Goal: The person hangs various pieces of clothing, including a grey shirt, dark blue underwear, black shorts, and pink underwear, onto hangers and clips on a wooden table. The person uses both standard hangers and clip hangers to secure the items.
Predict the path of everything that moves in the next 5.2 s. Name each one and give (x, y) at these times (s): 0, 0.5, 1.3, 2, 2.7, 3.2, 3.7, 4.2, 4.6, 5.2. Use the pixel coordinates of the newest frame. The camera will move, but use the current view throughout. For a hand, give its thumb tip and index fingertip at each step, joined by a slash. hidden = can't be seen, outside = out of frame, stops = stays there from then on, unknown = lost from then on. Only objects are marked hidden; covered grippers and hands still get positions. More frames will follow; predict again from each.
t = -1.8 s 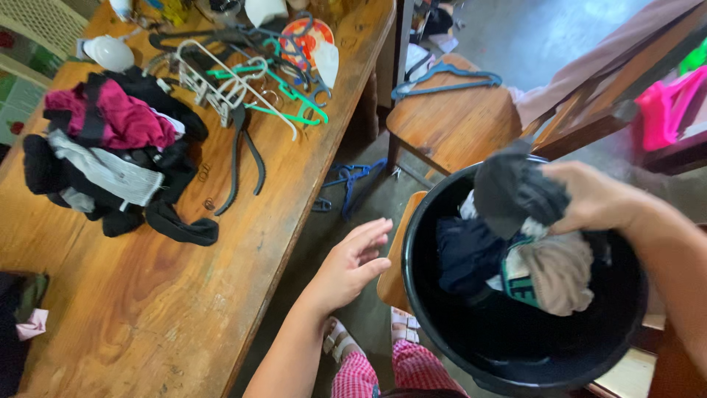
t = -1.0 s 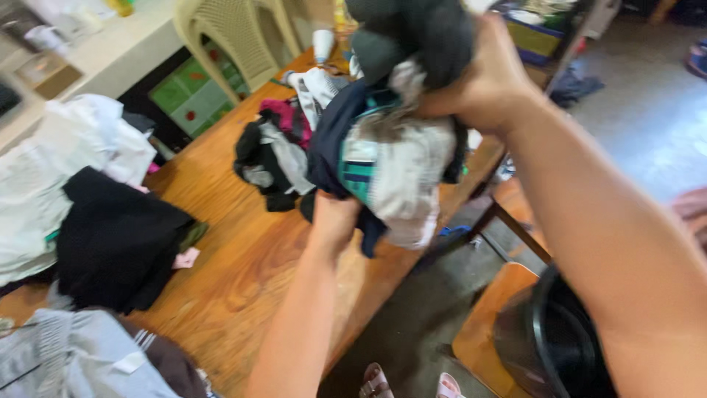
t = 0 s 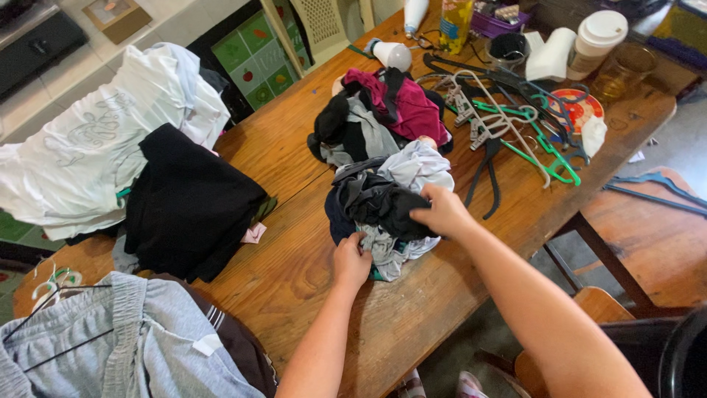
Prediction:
dark grey garment: (384, 203) (347, 116) (344, 121) stops
grey underwear with teal waistband: (384, 250) (381, 236) (326, 149) (304, 193) stops
grey sleeveless shirt with black trim: (418, 168) (418, 168) (410, 174) (391, 200) (394, 275) (393, 260) (406, 236) (407, 232) stops
white clip hanger: (499, 124) (499, 124) (499, 124) (499, 124) (499, 124) (499, 124) (499, 124) (493, 105) (494, 111) (388, 81)
left hand: (369, 253)/(363, 235) (382, 272)/(361, 237) (336, 190)/(329, 179) (329, 196)/(342, 182) (336, 289)/(335, 267) (335, 218)/(319, 210) (355, 210)/(348, 204) (356, 218)/(339, 212) (355, 219)/(336, 218) (354, 220)/(337, 219)
right hand: (412, 214)/(423, 202) (378, 121)/(381, 102) (403, 171)/(403, 150) (435, 236)/(401, 236) (398, 221)/(387, 203) (379, 246)/(361, 234) (350, 233)/(341, 228) (513, 140)/(517, 122) (525, 140)/(523, 133) (418, 120)/(420, 107)

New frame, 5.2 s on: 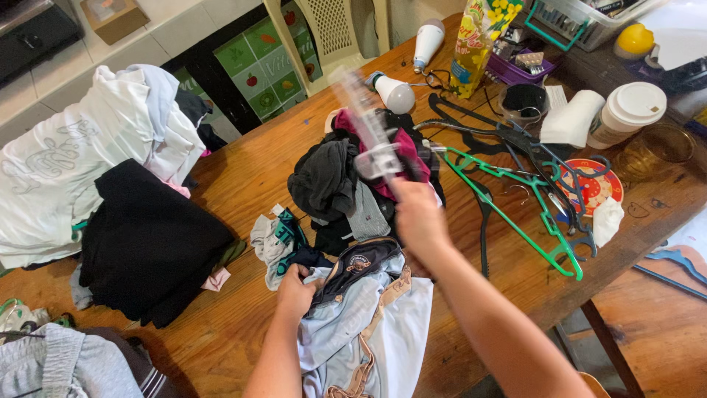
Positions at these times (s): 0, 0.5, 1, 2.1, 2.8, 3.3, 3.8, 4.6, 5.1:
grey sleeveless shirt with black trim: (367, 326) (366, 326) (365, 323) (365, 313) (361, 298) (362, 298) (361, 308) (363, 342) (362, 361)
white clip hanger: (373, 144) (365, 174) stops
black clip hanger: (392, 155) (399, 187) stops
black plastic hanger: (486, 127) (486, 127) (486, 127) (486, 127) (472, 125) (477, 118) (524, 62) (477, 226) (446, 284)
green plastic hanger: (519, 208) (519, 208) (510, 191) (505, 246) stops
left hand: (323, 281)/(305, 277) (325, 279)/(307, 275) (323, 279)/(306, 274) (320, 275)/(305, 272) (318, 276)/(300, 271) (320, 276)/(301, 271) (318, 278)/(301, 273) (311, 280)/(320, 287) (323, 303)/(330, 307)
right hand: (400, 193)/(405, 176) (458, 217)/(453, 204) (538, 220)/(548, 203) (484, 154)/(484, 140) (458, 137)/(469, 130) (460, 132)/(468, 118) (508, 74)/(511, 67) (519, 218)/(524, 224) (481, 293)/(485, 289)

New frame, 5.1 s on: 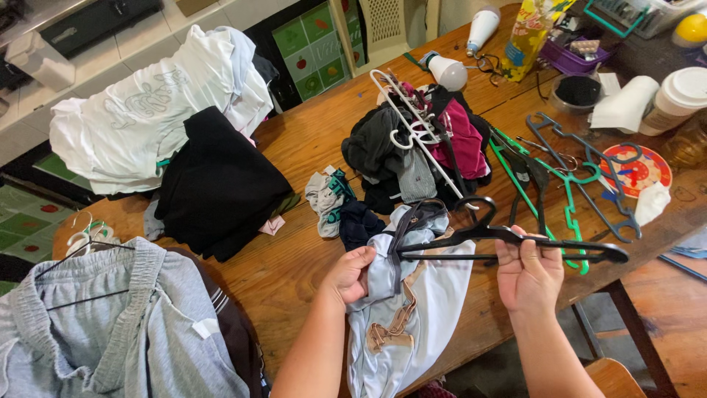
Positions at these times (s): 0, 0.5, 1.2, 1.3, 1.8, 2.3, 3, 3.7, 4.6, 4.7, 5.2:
grey sleeveless shirt with black trim: (407, 301) (407, 303) (406, 304) (405, 305) (398, 306) (401, 308) (396, 304) (395, 308) (379, 332) (380, 327) (371, 338)
black plastic hanger: (492, 235) (485, 250) (453, 255) (442, 250) (415, 229) (387, 215) (387, 198) (363, 219) (365, 203) (355, 210) (324, 184)
left hand: (373, 248)/(379, 252) (365, 247)/(371, 249) (367, 256)/(367, 237) (368, 255)/(368, 236) (349, 252)/(348, 232) (353, 237)/(350, 229) (340, 233)/(336, 224) (304, 237)/(303, 233) (229, 253)/(236, 221) (264, 242)/(283, 225) (367, 313)/(381, 311)
right hand: (528, 240)/(532, 236) (527, 263)/(530, 257) (492, 268)/(493, 271) (480, 264)/(481, 266) (447, 235)/(447, 232) (424, 227)/(420, 217) (428, 233)/(428, 227) (447, 216)/(434, 198) (423, 223)/(421, 202) (431, 229)/(429, 206) (419, 211)/(422, 179)

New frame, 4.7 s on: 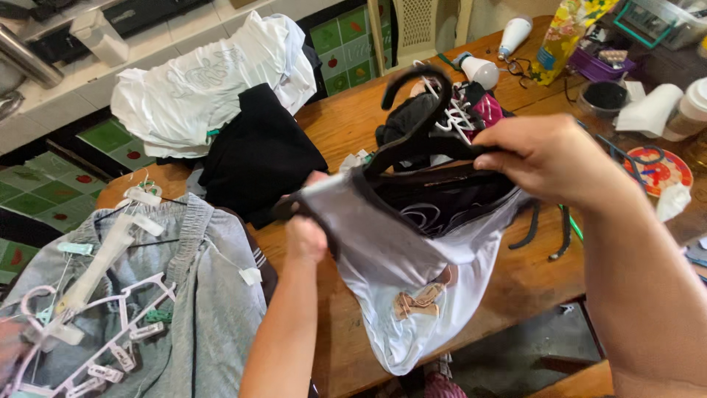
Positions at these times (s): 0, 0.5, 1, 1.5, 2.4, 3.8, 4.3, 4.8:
grey sleeveless shirt with black trim: (418, 265) (394, 272) (376, 297) (388, 274) (436, 273) (431, 332) (482, 337) hidden
black plastic hanger: (414, 146) (395, 96) (372, 149) (367, 151) (439, 180) (439, 275) (456, 294) (497, 291)
pink clip hanger: (94, 326) (94, 326) (94, 326) (94, 326) (26, 350) hidden (500, 128) (540, 133)
translucent bar clip hanger: (102, 263) (102, 263) (102, 263) (102, 263) (69, 254) hidden (623, 43) (636, 143)
left hand: (311, 191)/(327, 181) (394, 272)/(406, 274) (377, 366)/(376, 363) (226, 392)/(229, 378) (67, 332)/(28, 300) unknown
right hand: (479, 167)/(479, 146) (481, 131)/(489, 101) (430, 179)/(430, 161) (410, 179)/(409, 162) (464, 208)/(462, 208) (491, 269)/(486, 253) (536, 283)/(534, 270) (580, 276)/(578, 264)

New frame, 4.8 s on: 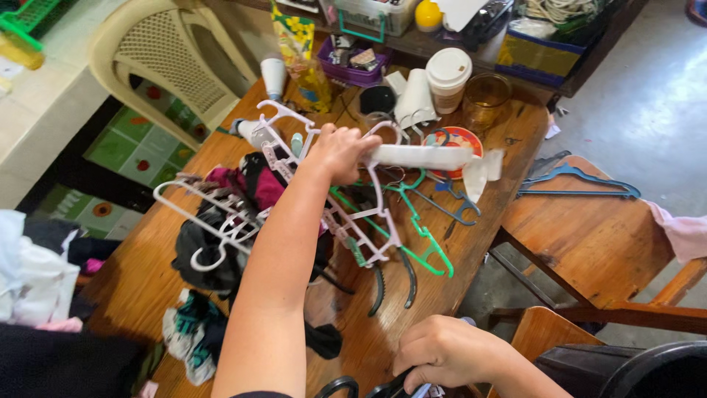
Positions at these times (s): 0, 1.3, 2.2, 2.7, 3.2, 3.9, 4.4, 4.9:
black plastic hanger: (376, 390) outside outside outside stops
pink clip hanger: (337, 188) (330, 169) stops
translucent bar clip hanger: (420, 157) hidden hidden hidden (354, 208) (378, 170) (335, 139) (301, 138)
translucent bar clip hanger: hidden hidden hidden hidden hidden hidden (381, 162) (367, 158)
left hand: (353, 168)/(375, 146) outside outside outside outside (316, 374)/(320, 351) (313, 317)/(315, 297) (322, 305)/(324, 283)
right hand: (407, 394)/(401, 376) outside outside outside (281, 344)/(274, 340) (394, 179)/(390, 155) (400, 155)/(393, 139) (377, 163)/(378, 153)

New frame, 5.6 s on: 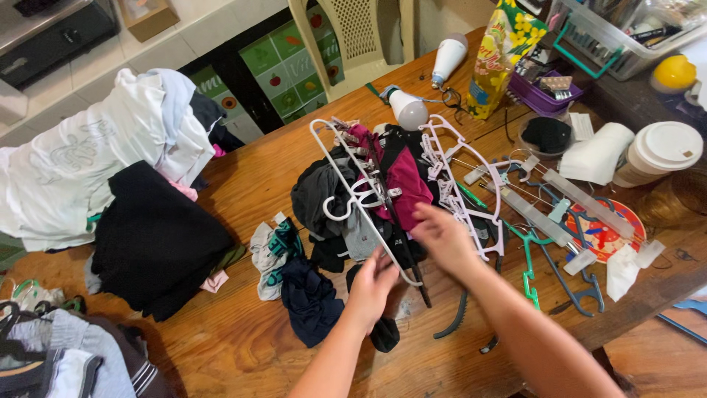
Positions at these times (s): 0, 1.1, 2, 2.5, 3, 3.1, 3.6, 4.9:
pink clip hanger: (464, 186) (464, 191) (395, 168) (389, 196) stops
translucent bar clip hanger: (589, 205) (589, 205) (589, 205) (589, 205) (593, 248) (598, 238) (577, 238) (577, 238)
left hand: (394, 269)/(386, 247) (351, 280)/(340, 255) (352, 305)/(353, 282) (347, 316)/(351, 297) (350, 317)/(356, 302) (351, 318)/(357, 303) (379, 374)/(389, 357) outside
right hand: (420, 230)/(423, 205) (491, 201)/(497, 189) (395, 217)/(393, 199) (518, 219)/(513, 200) (551, 232)/(550, 208) (555, 229)/(557, 207) (532, 303)/(524, 275) outside

